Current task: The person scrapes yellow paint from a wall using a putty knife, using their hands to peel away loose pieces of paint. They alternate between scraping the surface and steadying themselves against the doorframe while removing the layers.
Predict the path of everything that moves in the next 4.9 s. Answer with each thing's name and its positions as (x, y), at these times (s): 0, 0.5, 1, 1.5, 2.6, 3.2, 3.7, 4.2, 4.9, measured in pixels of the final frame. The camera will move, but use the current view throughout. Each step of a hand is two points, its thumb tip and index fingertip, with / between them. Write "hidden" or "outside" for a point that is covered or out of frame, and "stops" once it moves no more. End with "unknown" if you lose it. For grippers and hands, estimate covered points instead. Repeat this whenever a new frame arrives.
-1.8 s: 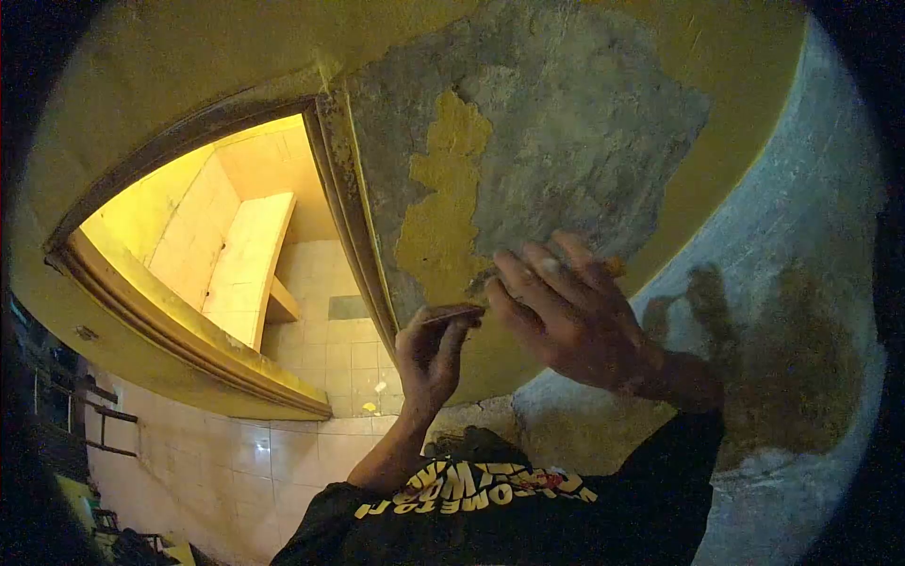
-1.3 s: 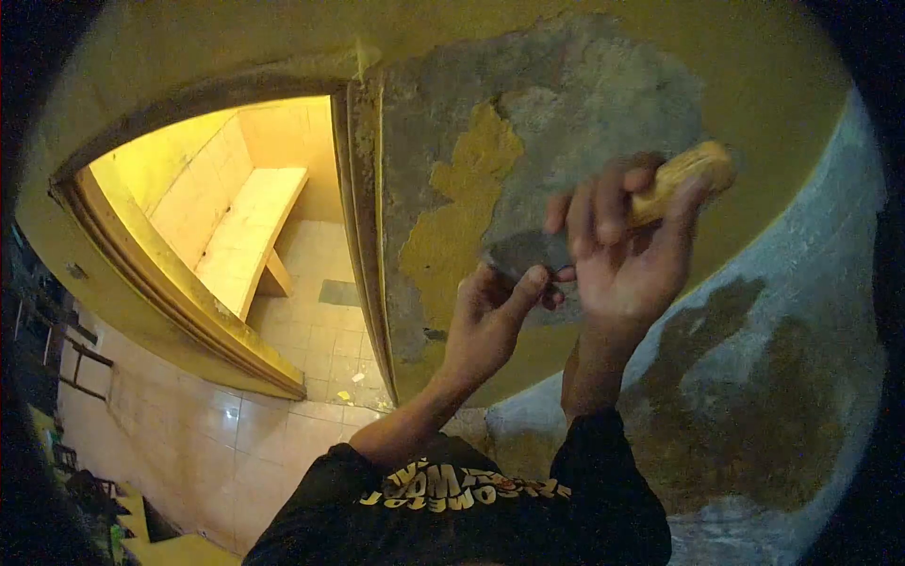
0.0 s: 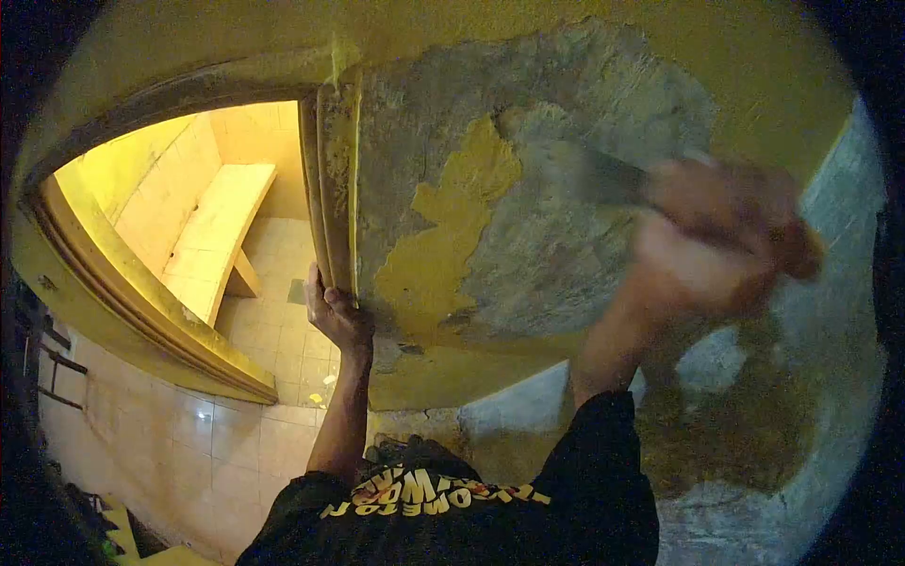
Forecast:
putty knife with yellow wooden handle: (665, 195) (676, 229) (658, 229) (640, 233) (608, 241) (476, 332) (450, 301) (448, 298) (442, 270)
left hand: (329, 288)/(319, 264) (328, 287)/(322, 265) (330, 290)/(323, 267) (331, 292)/(322, 264) (330, 289)/(322, 263) (336, 291)/(322, 271) (418, 258)/(435, 256) (448, 241)/(446, 261) (451, 206)/(460, 231)
right hand: (786, 183)/(747, 232) (776, 211)/(730, 253) (772, 265)/(726, 288) (769, 272)/(725, 299) (724, 299)/(673, 325) (422, 474)/(451, 421) (405, 408)/(394, 390) (472, 387)/(420, 313) (440, 283)/(398, 310)

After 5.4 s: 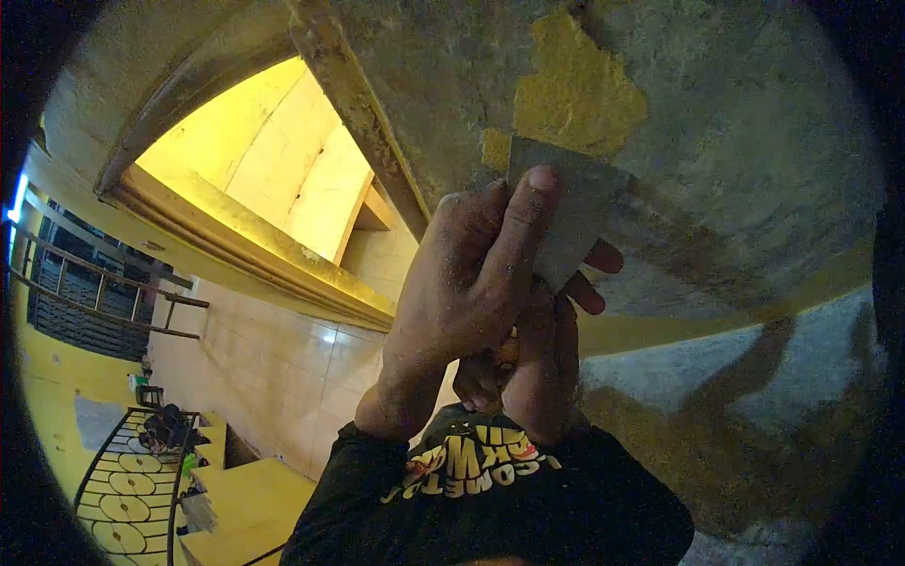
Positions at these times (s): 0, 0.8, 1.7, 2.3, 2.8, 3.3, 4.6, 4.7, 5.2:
putty knife with yellow wooden handle: (544, 269) (554, 259) (559, 261) (544, 270) (542, 260) (555, 261) (562, 285) (554, 280) (557, 290)
left hand: (538, 164)/(580, 218) (547, 150)/(594, 215) (557, 123)/(609, 212) (404, 325)/(420, 310) (400, 317)/(421, 303) (536, 201)/(527, 253) (546, 186)/(541, 259) (540, 188)/(539, 261) (541, 196)/(532, 261)
right hand: (536, 279)/(476, 299) (528, 272)/(492, 292) (531, 282)/(485, 334) (537, 270)/(504, 328) (573, 282)/(521, 273) (559, 270)/(492, 302) (562, 289)/(495, 326) (555, 287)/(488, 321) (568, 290)/(502, 338)

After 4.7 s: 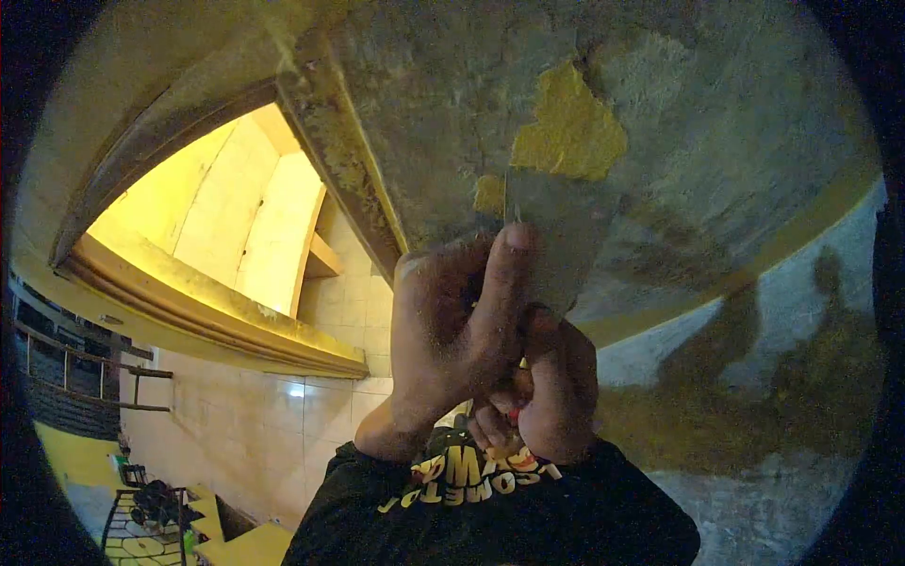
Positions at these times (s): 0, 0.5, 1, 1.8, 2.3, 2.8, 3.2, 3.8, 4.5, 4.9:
putty knife with yellow wooden handle: (542, 300) (546, 308) (547, 305) (546, 317) (558, 308) (561, 312) (560, 313) (567, 320) stops
left hand: (523, 225)/(524, 286) (524, 232)/(518, 287) (523, 217)/(518, 276) (529, 216)/(525, 274) (540, 215)/(533, 277) (542, 212)/(546, 270) (530, 211)/(545, 264) (535, 206)/(558, 268) stops
right hand: (543, 306)/(485, 347) (556, 306)/(503, 359) (555, 300)/(509, 373) (559, 308)/(502, 361) (557, 309)/(515, 351) (566, 306)/(525, 337) (564, 308)/(524, 330) (567, 314)/(526, 336) (571, 309)/(522, 354) (568, 317)/(532, 333)

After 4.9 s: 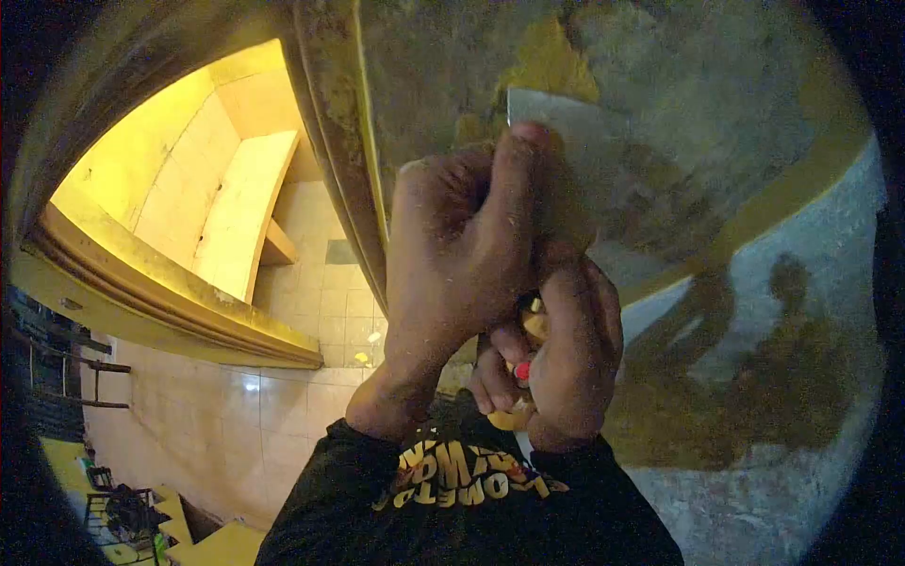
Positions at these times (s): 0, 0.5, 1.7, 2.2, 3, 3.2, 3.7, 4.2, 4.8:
putty knife with yellow wooden handle: (552, 248) (551, 241) (545, 249) (535, 249) (553, 252) (567, 247) (579, 227) (569, 232) (576, 235)
left hand: (520, 129)/(535, 202) (525, 125)/(530, 209) (511, 134)/(520, 204) (511, 126)/(513, 204) (542, 140)/(534, 205) (545, 135)/(537, 211) (550, 127)/(550, 192) (545, 138)/(543, 206) (553, 140)/(549, 205)
right hand: (546, 244)/(508, 267) (545, 235)/(509, 254) (539, 249)/(500, 281) (540, 238)/(492, 275) (554, 249)/(519, 279) (561, 252)/(527, 267) (558, 246)/(520, 259) (558, 253)/(527, 264) (566, 247)/(528, 261)

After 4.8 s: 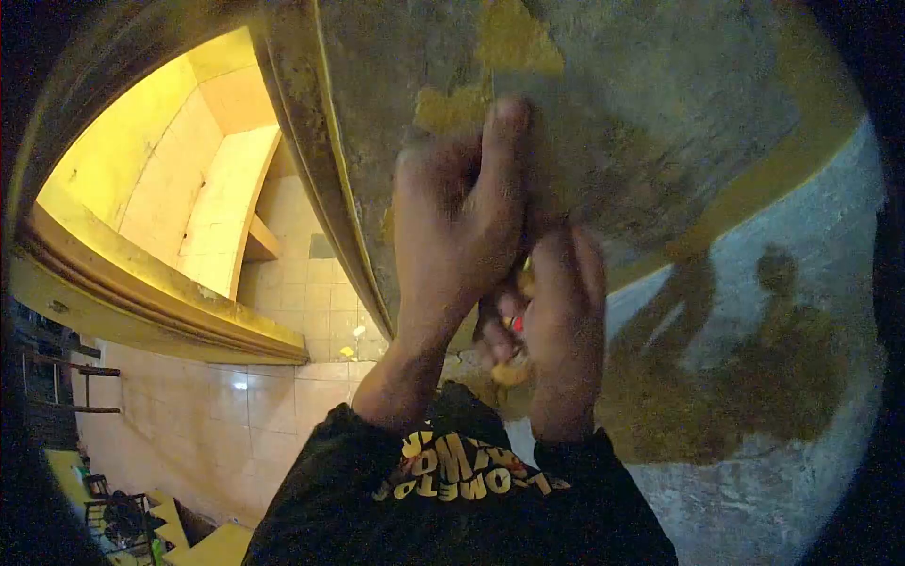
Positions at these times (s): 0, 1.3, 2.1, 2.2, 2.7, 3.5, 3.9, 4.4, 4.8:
putty knife with yellow wooden handle: (540, 212) (555, 216) (554, 213) (553, 213) (565, 220) (568, 204) (574, 204) (572, 233) (559, 212)
left hand: (512, 116)/(513, 184) (543, 165)/(569, 200) (546, 125)/(590, 188) (547, 122)/(588, 187) (555, 127)/(597, 187) (548, 111)/(601, 168) (546, 113)/(607, 168) (548, 120)/(606, 176) (544, 113)/(595, 165)
right hand: (531, 225)/(494, 241) (559, 222)/(517, 237) (567, 233)/(535, 255) (555, 231)/(524, 254) (572, 241)/(547, 249) (567, 230)/(541, 240) (579, 230)/(548, 239) (556, 265)/(554, 255) (553, 232)/(536, 244)

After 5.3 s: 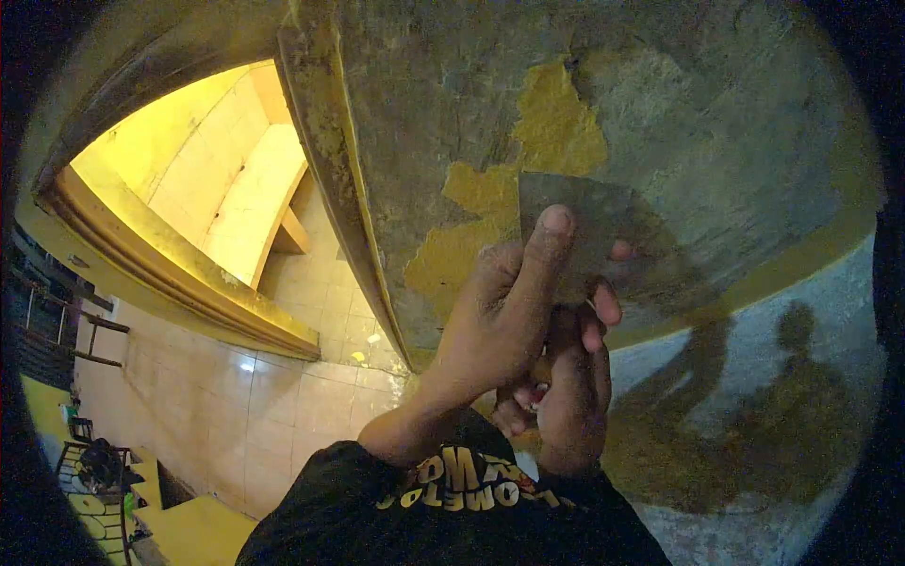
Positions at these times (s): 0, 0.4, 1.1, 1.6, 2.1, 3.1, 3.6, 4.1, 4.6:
putty knife with yellow wooden handle: (564, 297) (537, 297) (509, 313) (514, 306) (521, 306) (554, 321) (571, 300) (584, 282) (590, 310)
left hand: (552, 196)/(612, 250) (467, 336)/(485, 283) (526, 258)/(563, 246) (536, 217)/(572, 258) (554, 224)/(585, 282) (564, 218)/(617, 258) (567, 212)/(612, 251) (585, 207)/(616, 252) (584, 198)/(641, 235)
right hand: (577, 311)/(548, 302) (546, 314)/(491, 339) (514, 329)/(456, 352) (509, 323)/(457, 342) (545, 306)/(487, 334) (576, 336)/(527, 340) (577, 325)/(530, 330) (587, 318)/(549, 289) (608, 332)/(568, 318)

